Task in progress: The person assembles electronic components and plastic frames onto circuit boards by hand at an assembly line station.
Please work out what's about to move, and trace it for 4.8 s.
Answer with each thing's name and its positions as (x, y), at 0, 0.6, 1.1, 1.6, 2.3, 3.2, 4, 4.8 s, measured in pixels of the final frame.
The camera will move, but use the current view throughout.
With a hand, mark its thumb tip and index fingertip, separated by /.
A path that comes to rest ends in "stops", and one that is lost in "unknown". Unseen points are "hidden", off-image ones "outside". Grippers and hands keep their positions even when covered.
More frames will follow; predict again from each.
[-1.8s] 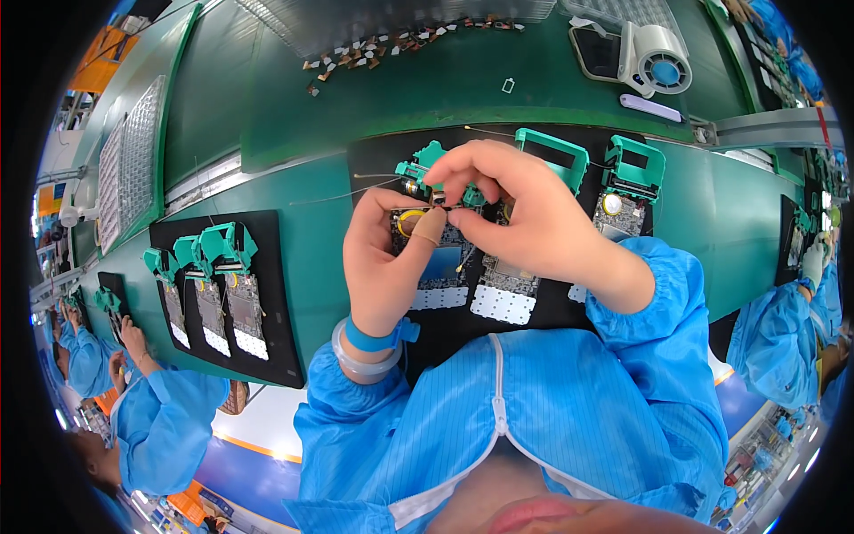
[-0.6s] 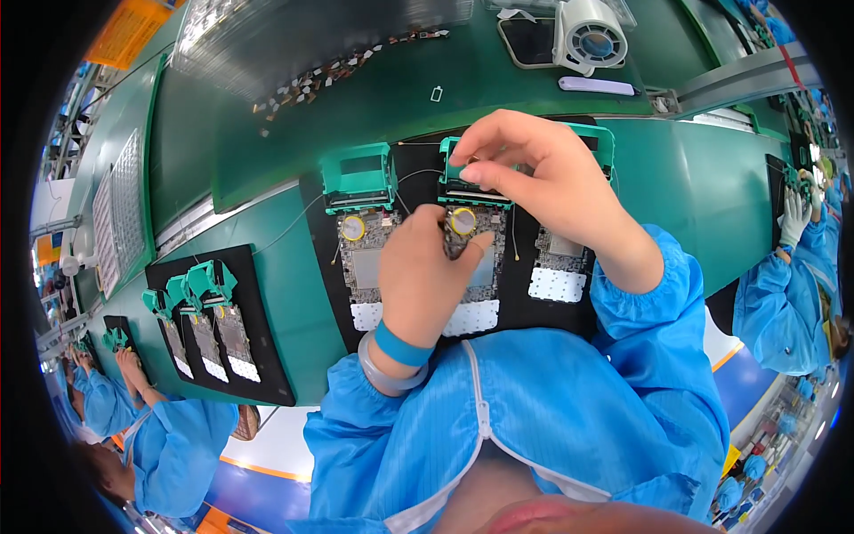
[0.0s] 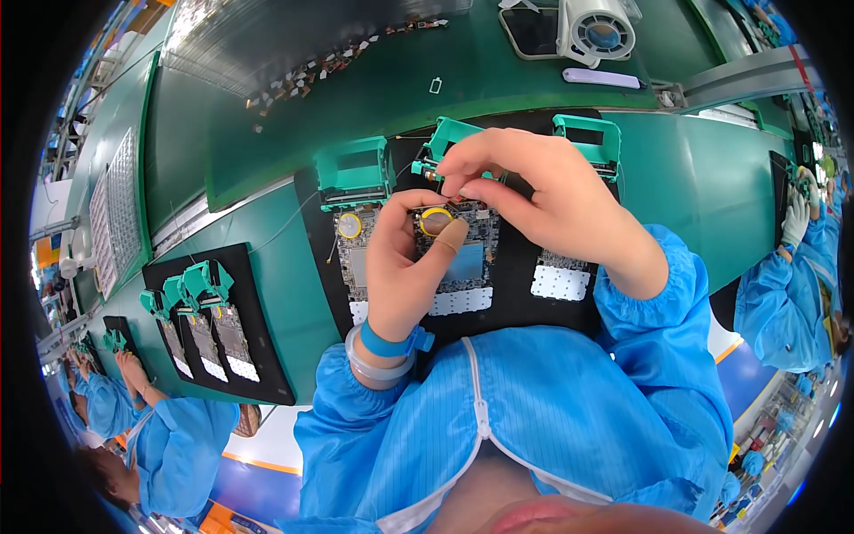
right hand: (473, 186)/(449, 165) (464, 198)/(441, 194) (465, 195)/(446, 188) (465, 194)/(446, 185) (466, 186)/(447, 178) (465, 189)/(446, 185) (472, 222)/(430, 173) (358, 92)/(338, 77)

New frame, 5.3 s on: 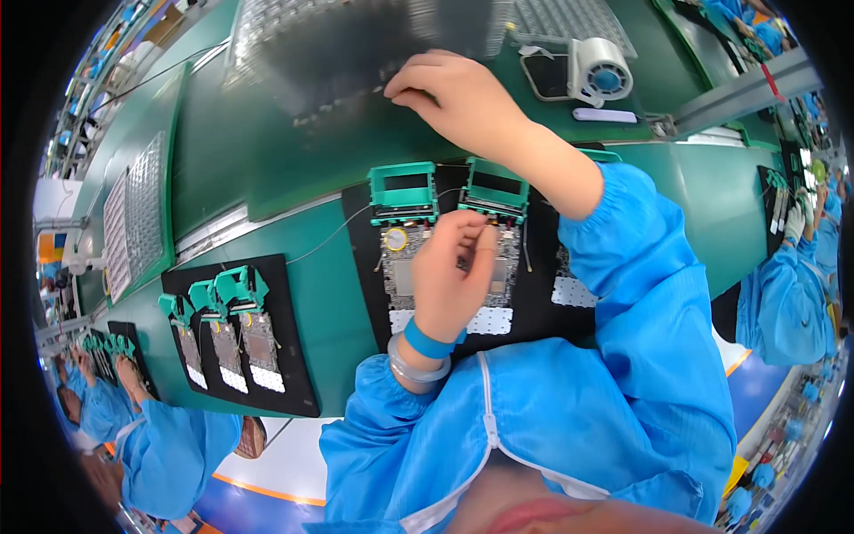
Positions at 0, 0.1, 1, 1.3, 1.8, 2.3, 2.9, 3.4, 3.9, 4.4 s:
circuit board with green plastic frame: (574, 254) (574, 254) (582, 236) (580, 239) (568, 233) (560, 237) (549, 240) (539, 241) (534, 245) (538, 231)
small flex cable component: hidden (469, 116) (485, 105) (504, 89) (596, 194) (594, 205) (588, 211) (583, 211) (580, 212) hidden
left hand: (490, 234)/(482, 219) (488, 236)/(481, 221) (585, 245)/(558, 212) (584, 244)/(563, 214) (588, 235)/(579, 209) (587, 236)/(579, 209) (579, 228)/(574, 206) (576, 223)/(568, 204) (578, 228)/(567, 211) (573, 251)/(546, 196)
right hand: (408, 96)/(401, 88) (469, 100)/(459, 91) (492, 85)/(484, 81) (518, 85)/(509, 80) (605, 198)/(604, 182) (602, 206)/(603, 196) (606, 207)/(601, 183) (602, 220)/(590, 186) (594, 227)/(587, 196) (571, 190)/(575, 152)

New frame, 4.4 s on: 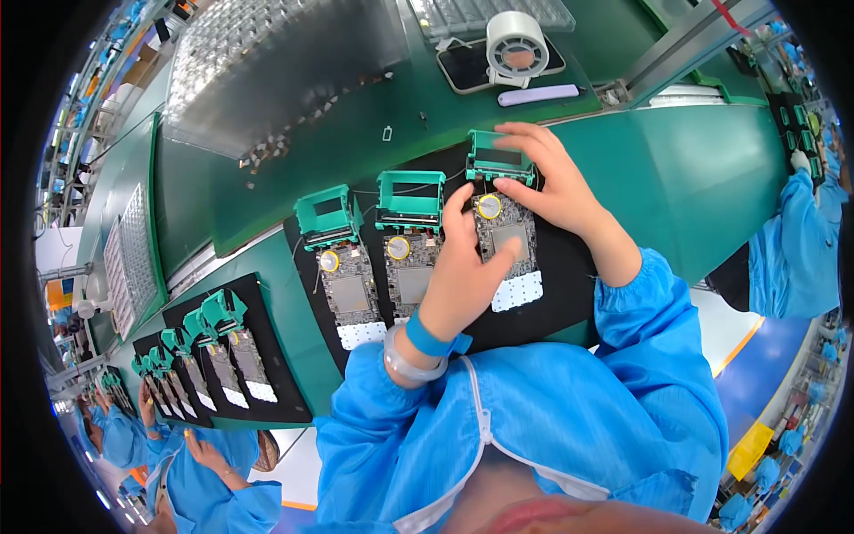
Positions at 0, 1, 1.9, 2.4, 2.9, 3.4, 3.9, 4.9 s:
circuit board with green plastic frame: (343, 268) (552, 218) (653, 186) stops
circuit board with green plastic frame: (412, 251) (623, 204) (684, 199) stops
circuit board with green plastic frame: (504, 220) (670, 179) (709, 192) (709, 192) (709, 192) (709, 192) (709, 192) hidden
black foam tray: (440, 254) (589, 247) (670, 207) stops
circuit board with green plastic frame: (190, 367) (190, 367) (203, 349) (208, 360) (209, 355) (197, 364) (189, 353) (180, 357)
circuit board with green plastic frame: (243, 347) (243, 347) (243, 347) (254, 336) (239, 338) (234, 355) (220, 355) (220, 355)
black foam tray: (231, 352) (231, 352) (259, 333) (262, 339) (264, 329) (232, 361) stops
small flex cable component: hidden hidden hidden (357, 94) (214, 193) (158, 325) (165, 336) (175, 345)
left hand: (509, 246)/(476, 192) (432, 299)/(422, 257) (208, 352)/(200, 357) (201, 351)/(196, 355) (206, 354)/(198, 356) (214, 366)/(195, 356) (194, 348)/(185, 337) (184, 353)/(175, 342)
right hand: (505, 182)/(502, 141) (499, 251)/(479, 224) (411, 101)/(412, 95) (369, 93)/(372, 88) (210, 189)/(217, 185) (156, 327)/(157, 318) (166, 339)/(166, 333) (181, 352)/(164, 343)

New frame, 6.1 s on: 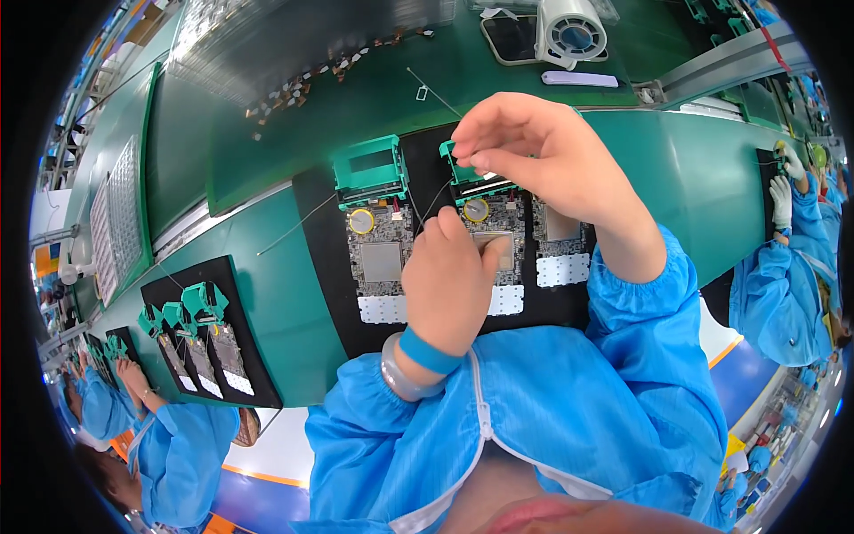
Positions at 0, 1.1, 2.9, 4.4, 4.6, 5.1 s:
circuit board with green plastic frame: (487, 224) (481, 216) (486, 221) (485, 219) (489, 212) (487, 206)
left hand: (494, 241)/(463, 223) (481, 229)/(463, 189) (484, 226)/(466, 185) (483, 219)/(461, 200) (483, 213)/(460, 181) (475, 216)/(468, 201)
right hand: (481, 160)/(460, 143) (493, 178)/(472, 170) (512, 213)/(457, 191) (510, 199)/(473, 157) (507, 172)/(484, 132) (391, 96)/(379, 77)

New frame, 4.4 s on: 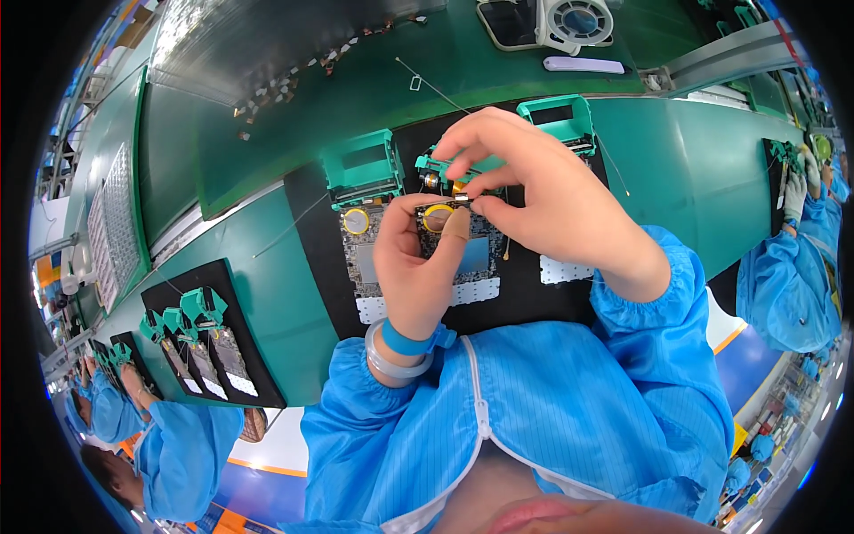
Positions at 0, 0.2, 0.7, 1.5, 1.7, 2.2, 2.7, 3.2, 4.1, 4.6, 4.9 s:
circuit board with green plastic frame: (563, 190) (563, 190) (563, 190) (563, 190) (561, 188) (570, 190) (580, 196) (579, 195) (590, 200) (573, 235) (581, 232)
left hand: (463, 217)/(439, 199) (464, 210)/(439, 178) (457, 213)/(449, 198) (537, 233)/(533, 214) (556, 211)/(529, 199) (580, 213)/(560, 167) (578, 203)/(566, 163) (581, 201)/(570, 162) (598, 206)/(588, 166) (589, 225)/(565, 208) (596, 222)/(574, 191)
right hand: (488, 196)/(445, 156) (482, 170)/(452, 130) (366, 94)/(354, 75) (539, 118)/(540, 103) (577, 138)/(577, 124) (598, 150)/(599, 133) (599, 165)/(598, 149) (601, 167)/(597, 155) (619, 171)/(616, 164) (605, 224)/(602, 168) (620, 219)/(633, 180)

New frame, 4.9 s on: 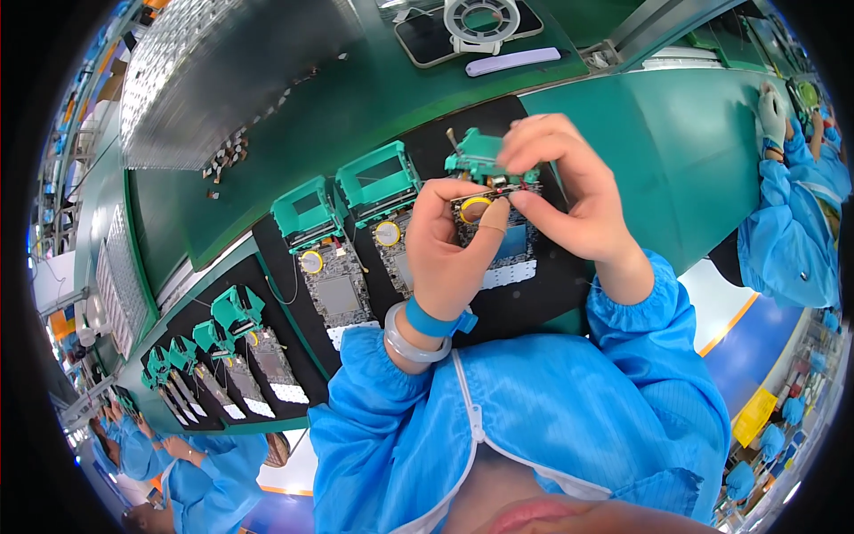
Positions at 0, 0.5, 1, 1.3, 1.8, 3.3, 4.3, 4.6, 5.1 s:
circuit board with green plastic frame: (326, 264) (326, 264) (326, 264) (334, 259) (359, 255) (188, 409) hidden hidden hidden
circuit board with green plastic frame: (396, 230) (396, 230) (396, 230) (412, 229) (428, 234) (175, 425) hidden hidden hidden
circuit board with green plastic frame: (498, 214) (508, 203) (495, 205) (499, 199) (516, 199) (159, 440) hidden hidden hidden
black foam tray: (410, 240) (410, 240) (426, 242) (429, 239) (459, 229) (201, 432) hidden hidden hidden
black foam tray: (251, 347) (251, 347) (262, 337) (258, 338) (267, 338) (213, 352) stops
circuit board with green plastic frame: (231, 367) (231, 367) (253, 357) (248, 357) (264, 350) (240, 358) stops
circuit board with green plastic frame: (260, 344) (260, 344) (290, 325) (285, 326) (299, 322) (270, 384) stops
left hand: (500, 203)/(477, 186) (277, 300)/(243, 278) (212, 379)/(196, 369) (202, 365)/(201, 385) (212, 372)/(207, 387) (115, 268)/(93, 267) (119, 266)/(96, 264) stops
right hand: (520, 197)/(511, 167) (508, 179)/(493, 137) (521, 153)/(517, 108) (536, 156)/(545, 136) (555, 168)/(555, 138) (100, 210)/(106, 205) (100, 228)/(101, 226) stops

